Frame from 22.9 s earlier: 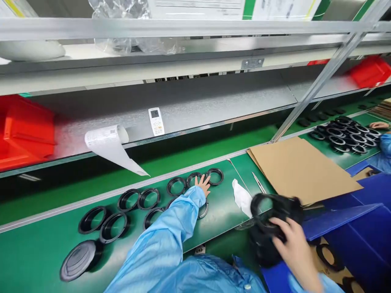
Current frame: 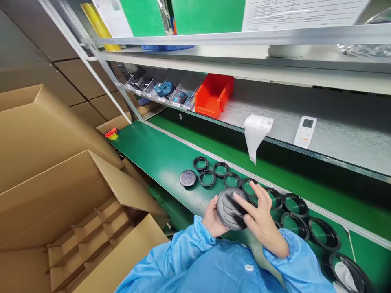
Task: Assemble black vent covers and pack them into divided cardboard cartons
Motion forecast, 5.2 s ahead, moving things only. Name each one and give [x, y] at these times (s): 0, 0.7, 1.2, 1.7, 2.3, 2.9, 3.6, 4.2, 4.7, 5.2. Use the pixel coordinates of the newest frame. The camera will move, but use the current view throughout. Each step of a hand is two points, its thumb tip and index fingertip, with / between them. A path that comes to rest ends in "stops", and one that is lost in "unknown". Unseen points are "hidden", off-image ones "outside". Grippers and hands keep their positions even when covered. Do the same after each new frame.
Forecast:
round black louvered vent cover: [233, 208] [215, 200] [242, 203] [249, 205] [227, 210] [200, 182] [199, 188] [149, 206] [101, 223] [123, 200]
round black louvered vent cover: [188, 178] [188, 178] [188, 178] [188, 178] [188, 178] [187, 181] [188, 184] [113, 272] [86, 234] [113, 210]
left hand: [218, 198]/[237, 199] [203, 190]/[228, 195] [223, 189]/[245, 197] [228, 188]/[249, 198] [219, 197]/[235, 209] [183, 186]/[177, 186] [197, 189]/[189, 175] [126, 276]/[100, 259] [100, 236]/[83, 227] [120, 215]/[111, 204]
right hand: [240, 216]/[232, 199] [235, 207]/[226, 195] [257, 200]/[241, 199] [272, 200]/[250, 196] [224, 223]/[226, 197] [199, 193]/[204, 176] [203, 197]/[201, 179] unknown

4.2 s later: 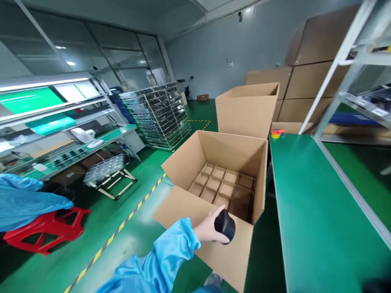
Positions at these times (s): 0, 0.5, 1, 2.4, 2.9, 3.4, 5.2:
round black louvered vent cover: [264, 217] [233, 181] [245, 179] hidden hidden hidden hidden
round black louvered vent cover: [225, 225] [221, 170] [232, 170] hidden hidden hidden hidden
left hand: [227, 243]/[225, 205] [223, 181]/[223, 167] [233, 180]/[236, 169] unknown

